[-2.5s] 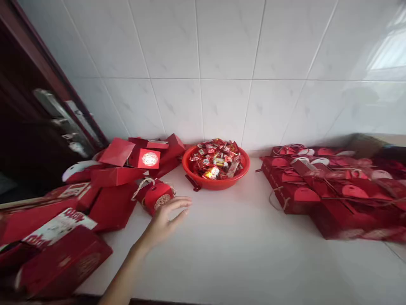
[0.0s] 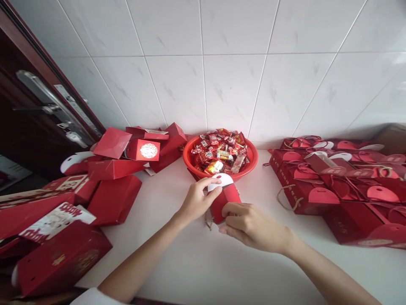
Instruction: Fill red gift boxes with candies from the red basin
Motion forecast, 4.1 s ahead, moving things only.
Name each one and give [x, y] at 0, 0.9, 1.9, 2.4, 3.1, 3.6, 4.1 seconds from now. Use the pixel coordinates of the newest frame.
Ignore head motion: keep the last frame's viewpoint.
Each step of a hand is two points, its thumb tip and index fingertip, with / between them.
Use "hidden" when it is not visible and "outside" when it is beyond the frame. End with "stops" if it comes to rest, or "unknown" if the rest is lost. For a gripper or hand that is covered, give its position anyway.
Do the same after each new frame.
small red gift box with rope handles: [225, 202] [220, 207] stops
left hand: [221, 187]/[224, 183] [219, 185]/[221, 197] [204, 216]/[212, 184] [202, 198]/[207, 182] [227, 163]/[231, 151] [224, 154]/[225, 149] [227, 147]/[233, 140]
right hand: [221, 230]/[230, 234] [224, 220]/[227, 206] [235, 222]/[229, 188] [239, 191]/[237, 180] [240, 146]/[239, 141] [234, 148]/[235, 146] [239, 146]/[239, 146]

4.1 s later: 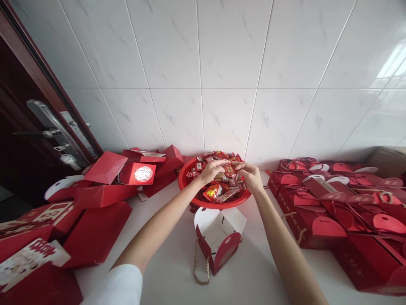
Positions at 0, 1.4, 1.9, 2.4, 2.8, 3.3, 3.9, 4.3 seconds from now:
handful of red-wrapped candies: [236, 166] [245, 163] [240, 165] [246, 164] [247, 165] [242, 167] [247, 166] [246, 167]
left hand: [225, 170]/[230, 163] [231, 175]/[237, 175] [229, 172]/[239, 165] [228, 184]/[233, 183] [226, 179]/[232, 178] [232, 168]/[232, 170] [221, 182]/[228, 175] [225, 188]/[229, 184]
right hand: [237, 171]/[237, 170] [245, 159]/[243, 159] [238, 162]/[237, 161] [242, 163]/[246, 160] [242, 165]/[245, 162] [237, 168]/[239, 164] [241, 163]/[243, 161] [240, 163]/[244, 162]

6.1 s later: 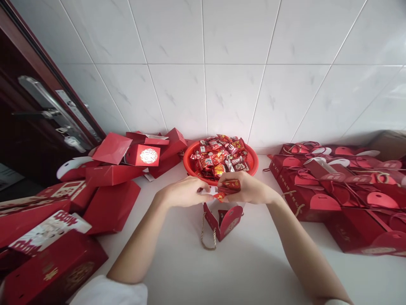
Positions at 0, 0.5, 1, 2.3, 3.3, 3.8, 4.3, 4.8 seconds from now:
small red gift box with rope handles: [223, 219] [223, 220] [231, 226] [226, 216] [227, 214] [231, 220] [234, 216] [235, 214]
handful of red-wrapped candies: [226, 187] [228, 186] [225, 221] [225, 221] hidden hidden hidden hidden
left hand: [212, 198]/[207, 200] [202, 215]/[211, 195] [211, 224]/[225, 214] [219, 212]/[223, 191] [220, 208]/[232, 194] [236, 209]/[228, 213] [231, 213]/[237, 197] [232, 213]/[239, 195]
right hand: [222, 201]/[219, 193] [214, 194]/[220, 191] [237, 204]/[236, 193] [244, 224]/[249, 228] [240, 236]/[242, 237] [241, 209]/[242, 201] [250, 199]/[250, 206] [253, 192]/[249, 191]

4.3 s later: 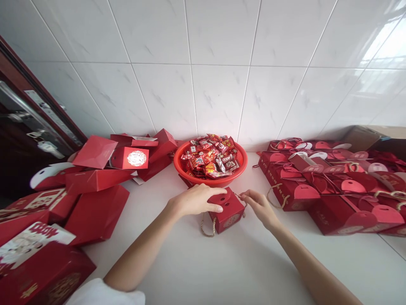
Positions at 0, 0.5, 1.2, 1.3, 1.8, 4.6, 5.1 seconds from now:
small red gift box with rope handles: [226, 212] [227, 210] [228, 211] [229, 211] [230, 202] hidden hidden
red gift box with gold lettering: [47, 276] [47, 276] [47, 276] [47, 276] [47, 276] [72, 278] [204, 211]
left hand: [223, 209]/[228, 194] [223, 209]/[230, 191] [215, 212]/[220, 198] [214, 209]/[221, 195] [230, 193]/[234, 166] [101, 245]/[96, 228] [202, 226]/[211, 189]
right hand: [240, 194]/[241, 202] [241, 186]/[238, 186] [230, 206]/[224, 205] [230, 206]/[224, 205] [224, 183]/[225, 173] unknown

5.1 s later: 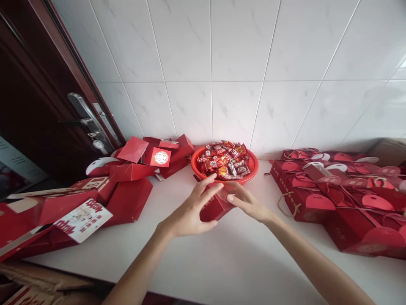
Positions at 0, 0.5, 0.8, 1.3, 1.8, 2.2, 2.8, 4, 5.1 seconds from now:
red gift box with gold lettering: [216, 203] [219, 198] [214, 205] [213, 205] [210, 211] [212, 207] [216, 214] [223, 207] [223, 207]
left hand: [213, 218]/[223, 184] [206, 187]/[209, 184] [202, 183]/[211, 184] [204, 185]/[210, 192] [213, 193]/[206, 205] [210, 215]/[213, 186] [204, 220]/[208, 189] [223, 163]/[225, 163] [235, 167]/[231, 163]
right hand: [226, 197]/[220, 184] [224, 217]/[230, 175] [224, 215]/[223, 184] [223, 209]/[236, 215] [224, 210]/[225, 217] [223, 212]/[217, 190] [221, 218]/[229, 196] unknown

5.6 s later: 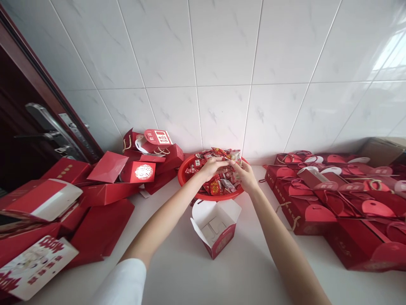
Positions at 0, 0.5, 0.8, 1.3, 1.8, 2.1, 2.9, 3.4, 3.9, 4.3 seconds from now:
red gift box with gold lettering: [215, 230] [215, 230] [215, 230] [215, 230] [215, 230] [215, 230] [215, 230] [225, 239] stops
handful of red and pink wrapped candies: [235, 161] [244, 165] [244, 165] [243, 166] [241, 164] [241, 163] [216, 197] [217, 219] [214, 215] [219, 235]
left hand: [234, 161]/[232, 165] [229, 165]/[227, 161] [227, 179]/[227, 173] [223, 169]/[223, 161] [223, 169]/[223, 159] [223, 165]/[223, 154] [205, 218]/[203, 213] [200, 245]/[208, 224] unknown
right hand: [230, 161]/[228, 161] [243, 156]/[243, 158] [244, 157]/[244, 157] [241, 156]/[243, 158] [232, 165]/[237, 162] [234, 163]/[236, 160] [220, 208]/[220, 206] [216, 228]/[219, 218] [214, 218]/[213, 217] [220, 234]/[232, 243]

